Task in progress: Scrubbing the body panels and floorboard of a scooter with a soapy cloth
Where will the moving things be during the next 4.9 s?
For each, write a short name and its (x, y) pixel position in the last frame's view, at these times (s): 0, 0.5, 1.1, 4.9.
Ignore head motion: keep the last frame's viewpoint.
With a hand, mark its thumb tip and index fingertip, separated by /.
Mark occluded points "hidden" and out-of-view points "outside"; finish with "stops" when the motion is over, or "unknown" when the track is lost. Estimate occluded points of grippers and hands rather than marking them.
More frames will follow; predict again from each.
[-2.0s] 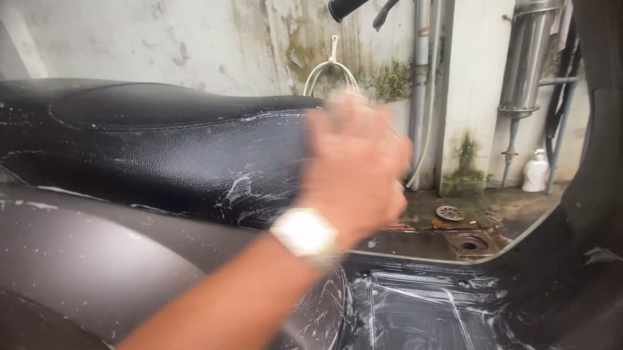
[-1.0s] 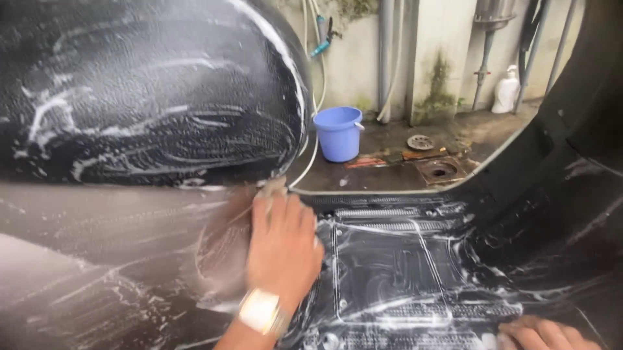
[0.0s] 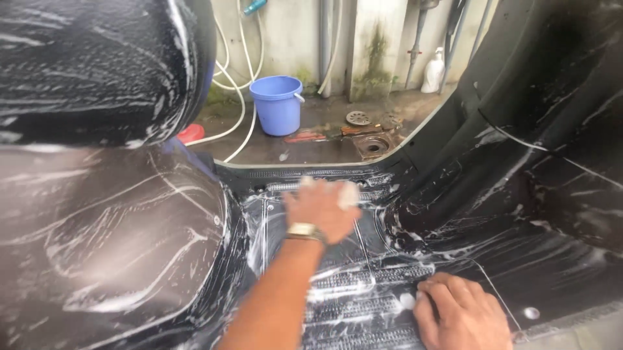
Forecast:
beige soapy cloth: (333, 192) (335, 255) (288, 332) (517, 236)
left hand: (362, 214)/(346, 194) (365, 291)/(360, 253) (265, 339)/(262, 269) unknown
right hand: (418, 295)/(422, 287) (419, 298)/(422, 292) outside/(296, 290) (500, 299)/(493, 246)

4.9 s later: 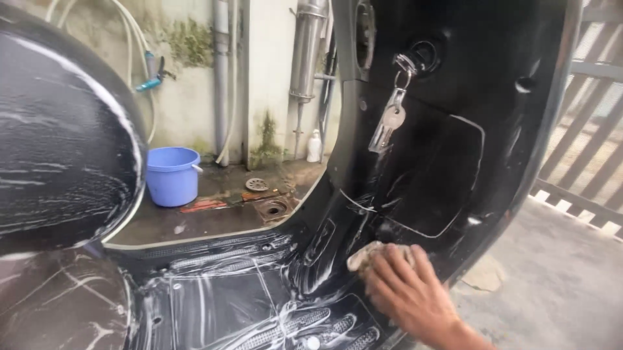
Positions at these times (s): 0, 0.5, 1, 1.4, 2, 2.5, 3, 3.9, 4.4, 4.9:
beige soapy cloth: (375, 259) (408, 228) (362, 289) (332, 303) (281, 343) (272, 339) outside outside outside (186, 296)
right hand: (374, 302)/(364, 268) (428, 257)/(403, 233) (349, 311)/(357, 285) (318, 323)/(321, 290) outside/(282, 333) outside/(270, 311) outside outside outside (162, 323)/(174, 296)

